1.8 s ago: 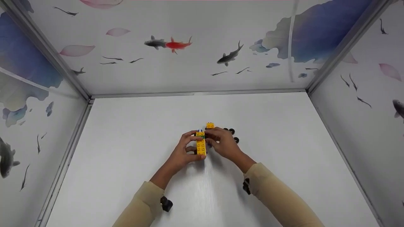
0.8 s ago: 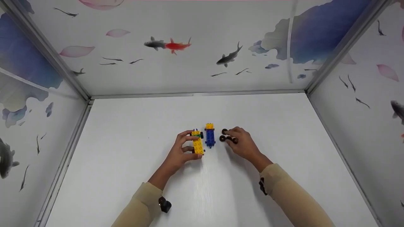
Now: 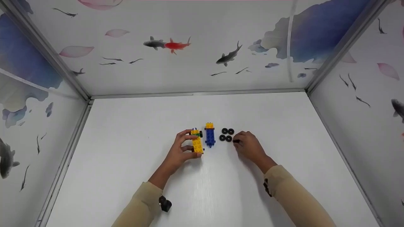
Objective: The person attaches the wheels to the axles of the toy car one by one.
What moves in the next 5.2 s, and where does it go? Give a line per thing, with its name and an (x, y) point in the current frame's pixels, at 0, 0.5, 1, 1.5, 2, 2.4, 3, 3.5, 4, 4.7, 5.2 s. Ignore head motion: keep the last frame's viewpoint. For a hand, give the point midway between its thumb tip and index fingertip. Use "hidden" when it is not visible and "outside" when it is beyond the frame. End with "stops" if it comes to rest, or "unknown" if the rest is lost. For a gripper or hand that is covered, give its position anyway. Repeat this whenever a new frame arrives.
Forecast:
black toy wheel: (236, 141) (235, 138) (227, 137) (219, 140) (211, 144) (209, 145) (209, 146) stops
right hand: (236, 143) (235, 140) (227, 138) (219, 141) (211, 145) (210, 147) stops

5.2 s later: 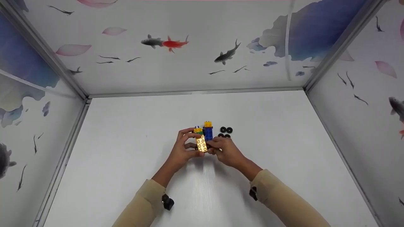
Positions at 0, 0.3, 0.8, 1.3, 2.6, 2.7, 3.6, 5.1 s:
yellow toy brick car: (200, 140) (201, 141) (201, 140) (197, 139) (187, 139) (187, 139) (187, 139) (187, 135)
black toy wheel: (204, 132) (203, 132) (203, 132) (202, 132) (191, 132) stops
black toy wheel: (208, 146) (208, 147) (208, 147) (205, 146) (193, 146) (193, 146) stops
left hand: (206, 144) (206, 145) (207, 145) (203, 144) (194, 144) (194, 144) (195, 144) (201, 137)

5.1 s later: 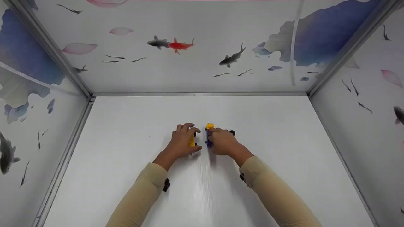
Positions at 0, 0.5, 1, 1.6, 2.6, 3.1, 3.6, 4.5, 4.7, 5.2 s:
black toy wheel: (232, 133) (232, 133) (232, 133) (232, 133) (232, 134) (232, 134) (234, 134) (237, 136) (235, 133) (221, 128)
left hand: (204, 140) (213, 136) (217, 134) (216, 134) (215, 133) (214, 135) (214, 137) (211, 129) stops
right hand: (215, 144) (214, 145) (215, 145) (215, 142) (224, 136) (234, 136) (238, 138) (239, 138) (235, 135) (222, 129)

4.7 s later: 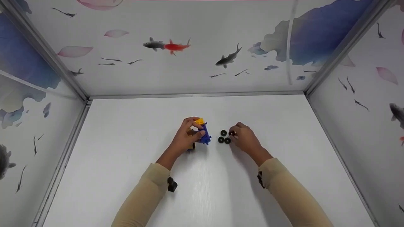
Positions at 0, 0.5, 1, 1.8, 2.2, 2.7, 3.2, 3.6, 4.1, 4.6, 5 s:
black toy wheel: (232, 133) (219, 128) (214, 128) (213, 129) (212, 129) (212, 129) (212, 128) (210, 129) stops
right hand: (232, 135) (220, 130) (215, 129) (214, 130) (213, 131) (213, 130) (214, 131) (221, 132) (229, 144) (232, 145) (230, 141)

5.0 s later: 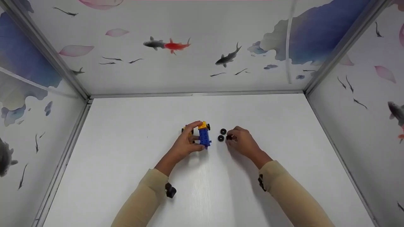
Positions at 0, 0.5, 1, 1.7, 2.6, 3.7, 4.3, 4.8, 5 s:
black toy wheel: (229, 137) (220, 135) (213, 138) (212, 139) (212, 140) (211, 140) (210, 141) (212, 145) (210, 147)
right hand: (230, 140) (222, 137) (214, 141) (213, 142) (212, 142) (213, 141) (214, 132) (210, 124) (210, 125)

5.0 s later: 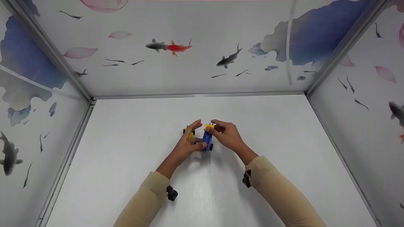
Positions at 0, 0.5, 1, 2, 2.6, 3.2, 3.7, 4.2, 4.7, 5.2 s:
black toy wheel: hidden hidden (214, 142) (200, 147) (201, 148) hidden hidden hidden hidden hidden
black toy wheel: (211, 147) (204, 145) (199, 142) (202, 130) hidden hidden hidden hidden hidden hidden
black toy wheel: (224, 132) (224, 132) (224, 132) (224, 132) (224, 132) (224, 132) (224, 132) (226, 133) (233, 141) (229, 137)
left hand: (207, 132) (204, 128) (202, 126) (212, 130) (213, 133) (210, 133) (208, 136) (208, 136) (209, 138) (209, 140)
right hand: (211, 125) (214, 127) (215, 135) (211, 149) (213, 149) (214, 146) (230, 137) (230, 139) (235, 144) (230, 138)

